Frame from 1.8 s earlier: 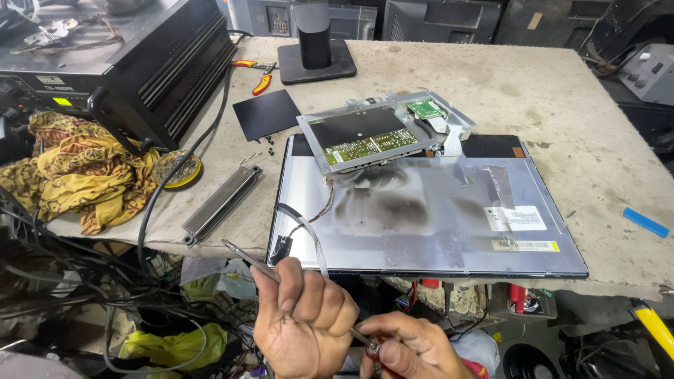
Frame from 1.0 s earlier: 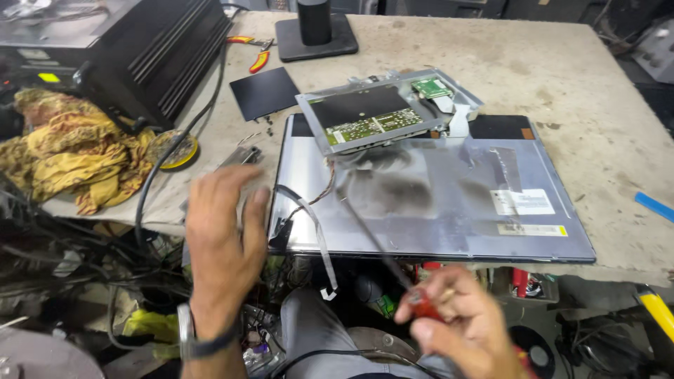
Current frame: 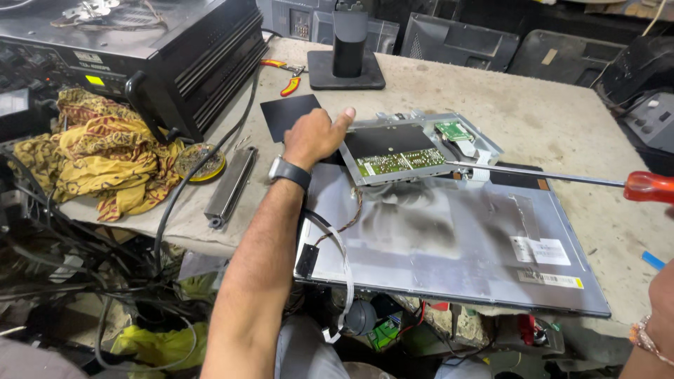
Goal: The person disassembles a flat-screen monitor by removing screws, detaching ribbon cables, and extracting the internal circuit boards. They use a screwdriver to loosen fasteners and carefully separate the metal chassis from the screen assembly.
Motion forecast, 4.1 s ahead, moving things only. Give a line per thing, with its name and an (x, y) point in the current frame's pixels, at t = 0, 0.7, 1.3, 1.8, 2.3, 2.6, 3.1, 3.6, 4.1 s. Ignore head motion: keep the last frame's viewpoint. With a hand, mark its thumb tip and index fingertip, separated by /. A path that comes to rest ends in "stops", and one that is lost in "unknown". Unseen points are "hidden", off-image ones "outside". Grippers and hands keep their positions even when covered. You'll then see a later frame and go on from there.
red-handled screwdriver: (534, 188) (460, 75) (419, 42) (406, 38) (392, 60) (394, 48) (388, 47) (383, 52) (439, 30)
metal monitor chassis: (413, 148) (413, 138) (412, 136) (408, 140) (409, 156) (410, 154) (415, 156) (415, 158) (429, 155)
left hand: (348, 114)/(323, 124) (366, 138)/(357, 92) (367, 133)/(371, 91) (368, 136)/(372, 101) (369, 158)/(353, 126) (371, 148)/(360, 114) (380, 120)/(373, 112) (381, 126)/(374, 117) (369, 144)/(369, 141)

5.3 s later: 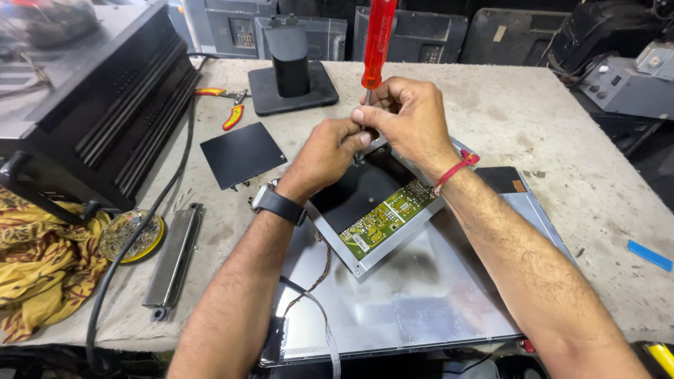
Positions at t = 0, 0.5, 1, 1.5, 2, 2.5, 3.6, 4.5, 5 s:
red-handled screwdriver: (373, 72) (376, 83) (377, 83) (376, 82) (405, 60) (454, 54) (396, 100) (482, 70) (470, 102)
metal monitor chassis: (383, 196) (386, 205) (385, 204) (386, 204) (388, 201) (386, 202) (381, 224) (381, 216) (381, 216)
left hand: (372, 137)/(372, 135) (372, 151)/(356, 147) (376, 150)/(364, 140) (372, 152)/(362, 145) (359, 174)/(359, 172) (347, 176)/(354, 169) (339, 194)/(346, 184) (298, 151)/(295, 147) (307, 160)/(304, 159)
right hand: (359, 112)/(368, 110) (355, 121)/(353, 104) (362, 119)/(359, 103) (358, 126)/(359, 111) (380, 97)/(382, 83) (425, 92)/(431, 78) (366, 144)/(374, 131) (438, 110)/(446, 91) (444, 140)/(450, 127)

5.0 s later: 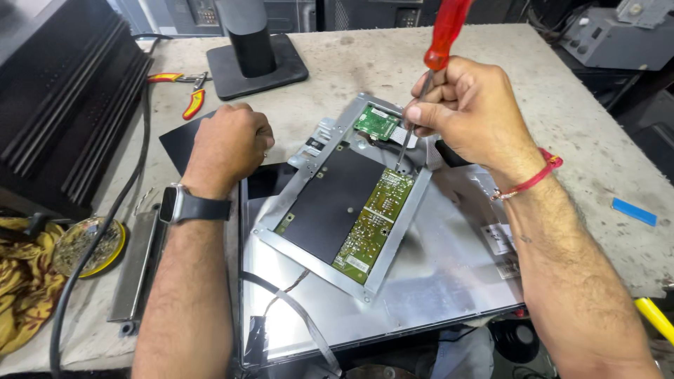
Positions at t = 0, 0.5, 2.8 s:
red-handled screwdriver: (437, 59) (429, 58) (402, 122)
metal monitor chassis: (356, 196) (345, 192) (322, 186)
left hand: (269, 140)/(266, 140) (327, 146)/(321, 138) (406, 162)/(377, 98)
right hand: (413, 105)/(419, 90) (409, 111)/(415, 98) (402, 123)/(402, 107)

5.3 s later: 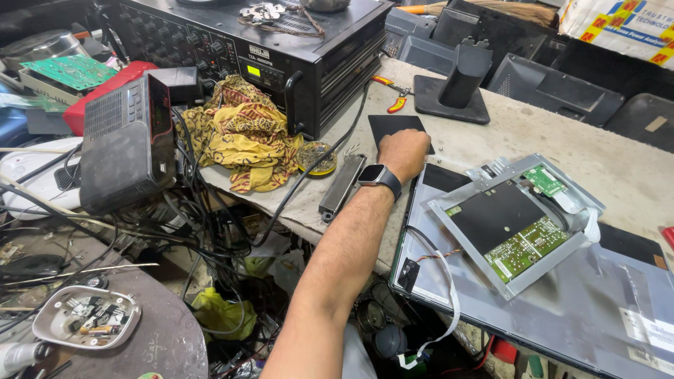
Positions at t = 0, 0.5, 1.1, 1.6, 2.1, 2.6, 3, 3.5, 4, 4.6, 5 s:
metal monitor chassis: (514, 221) (514, 221) (513, 227) (514, 225) (517, 221) (520, 220) (555, 190) (601, 202) (603, 206) (627, 221) (649, 244)
power supply circuit board: (505, 230) (505, 230) (505, 230) (510, 230) (515, 225) (522, 230) (542, 202) (570, 210) (578, 231) (589, 250) (612, 269)
left hand: (420, 158)/(420, 154) (440, 147)/(437, 146) (476, 186)/(461, 186) (478, 179)/(464, 188) (488, 184)/(481, 186) (499, 184)/(491, 187) (494, 177)/(498, 156) (502, 175)/(500, 160) (500, 190)/(505, 199) (504, 197)/(507, 210) (515, 218)/(511, 216)

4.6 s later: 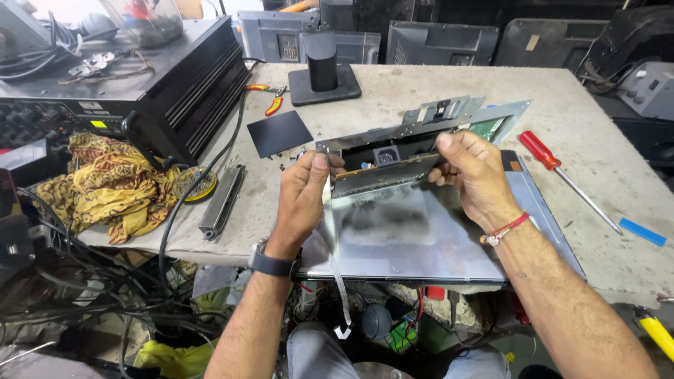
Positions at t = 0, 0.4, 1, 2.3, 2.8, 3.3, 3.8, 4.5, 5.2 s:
metal monitor chassis: (419, 137) (427, 150) (421, 155) (426, 154) (421, 145) (412, 143) stops
power supply circuit board: (384, 174) (391, 183) (374, 184) (418, 236) (420, 233) (420, 234) (418, 231) (425, 230) (425, 230)
left hand: (324, 157)/(341, 165) (329, 171)/(331, 170) (328, 179)/(325, 183) (343, 145)/(331, 140) (340, 132)/(340, 138) (330, 133)/(338, 146) (329, 139)/(333, 153) (329, 138)/(327, 124) (330, 145)/(321, 157)
right hand: (444, 139)/(441, 148) (434, 184)/(439, 162) (418, 184)/(423, 176) (471, 256)/(463, 248) (473, 254)/(469, 245) (474, 257)/(468, 245) (485, 253)/(475, 240) (526, 169)/(550, 143) (503, 141)/(539, 108)

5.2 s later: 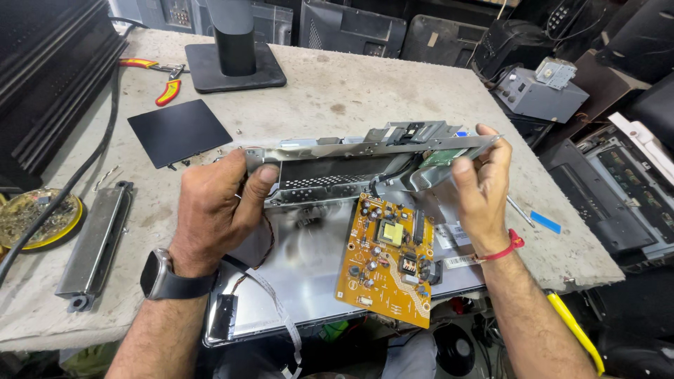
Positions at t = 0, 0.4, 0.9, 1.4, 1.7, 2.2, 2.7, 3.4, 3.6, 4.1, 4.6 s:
metal monitor chassis: (366, 163) (366, 181) (380, 160) (388, 155) (384, 157) (379, 153) (377, 157) (386, 159) (397, 174) (391, 187) (410, 225)
power supply circuit board: (388, 259) (388, 259) (388, 259) (388, 259) (388, 259) (388, 259) (408, 272) (429, 275) stops
left hand: (276, 169)/(259, 181) (293, 191)/(267, 139) (325, 143)/(312, 139) (372, 149)/(331, 121) (346, 140)/(352, 120) (328, 139)/(349, 116) (327, 136)/(346, 115) (391, 164)/(389, 108) (412, 148)/(403, 132) (473, 132)/(451, 132) (436, 157)/(444, 166)
right hand: (454, 161)/(480, 128) (415, 182)/(489, 143) (400, 190)/(397, 188) (391, 179)/(384, 187) (391, 173)/(396, 185) (398, 193)/(389, 194) (405, 206)/(396, 197) (428, 174)/(488, 117) (415, 183)/(494, 129) (433, 173)/(509, 125) (438, 182)/(510, 149)

